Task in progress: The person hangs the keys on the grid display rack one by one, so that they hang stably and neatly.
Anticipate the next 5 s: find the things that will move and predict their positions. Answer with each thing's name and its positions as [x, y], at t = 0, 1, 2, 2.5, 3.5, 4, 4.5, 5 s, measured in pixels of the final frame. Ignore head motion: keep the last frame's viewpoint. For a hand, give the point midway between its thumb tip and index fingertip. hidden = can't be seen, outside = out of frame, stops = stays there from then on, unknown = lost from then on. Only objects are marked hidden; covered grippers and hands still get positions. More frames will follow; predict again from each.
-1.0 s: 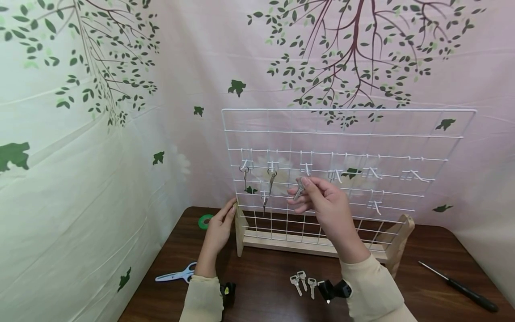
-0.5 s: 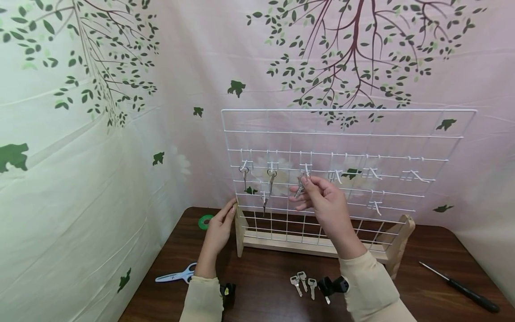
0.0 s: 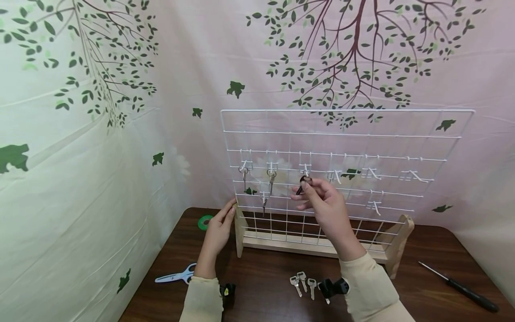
silver key with ring: hidden [323, 290] [327, 290] [326, 291] [328, 278] [322, 271] [319, 258] [319, 256]
right hand: [306, 185] [311, 229] [330, 290] [329, 292] [329, 280] [326, 269] [325, 260] [324, 258]

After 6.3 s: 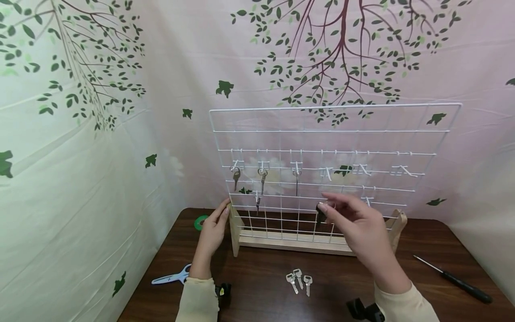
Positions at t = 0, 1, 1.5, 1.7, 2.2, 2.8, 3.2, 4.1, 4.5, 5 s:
silver key with ring: [319, 216] [321, 191] [328, 189] [327, 185] stops
right hand: [326, 204] [329, 180] [332, 176] [333, 182] [326, 207] [312, 253] [314, 282] [314, 287] stops

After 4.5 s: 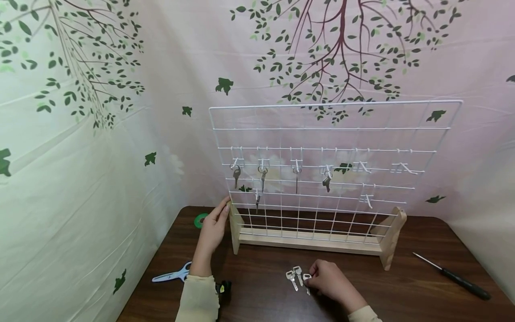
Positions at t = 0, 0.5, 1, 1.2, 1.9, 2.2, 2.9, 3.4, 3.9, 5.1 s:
silver key with ring: [307, 283] [307, 285] [311, 286] [311, 287] [309, 277] [313, 264] [339, 228] [361, 205] [362, 191] [364, 186]
right hand: [313, 284] [314, 285] [315, 284] [314, 284] [313, 275] [317, 261] [350, 226] [374, 200] [377, 185] [374, 190]

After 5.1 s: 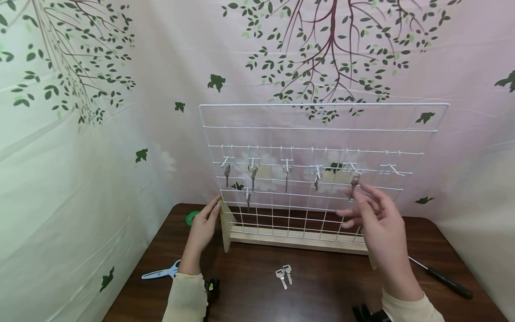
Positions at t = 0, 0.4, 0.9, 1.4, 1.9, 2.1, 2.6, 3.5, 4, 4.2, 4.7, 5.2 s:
right hand: [362, 190] [332, 221] [300, 256] [295, 266] [291, 272] [291, 273] [292, 271] [286, 267] [283, 270] [284, 270] [286, 274] [287, 274]

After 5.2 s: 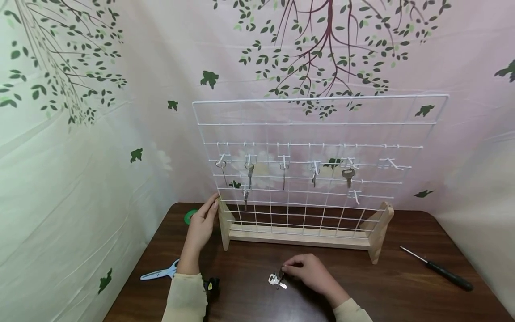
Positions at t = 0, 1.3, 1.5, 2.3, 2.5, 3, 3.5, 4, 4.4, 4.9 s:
silver key with ring: [280, 277] [343, 234] [355, 227] [355, 217] [355, 217] [355, 215] stops
right hand: [286, 273] [354, 221] [367, 213] [367, 202] [367, 202] [362, 211] [358, 218] [322, 233] [292, 261] [280, 283]

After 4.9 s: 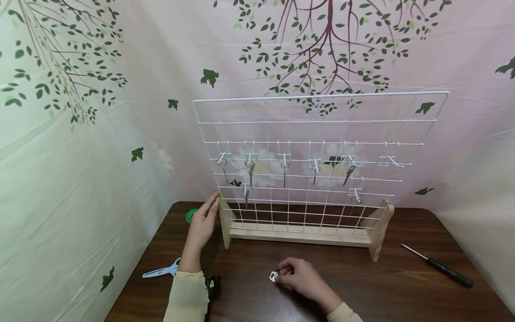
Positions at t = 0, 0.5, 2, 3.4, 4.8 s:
silver key with ring: [275, 277] [274, 277] [280, 286] [369, 199] [383, 178]
right hand: [281, 280] [278, 283] [277, 280] [378, 192] [396, 174]

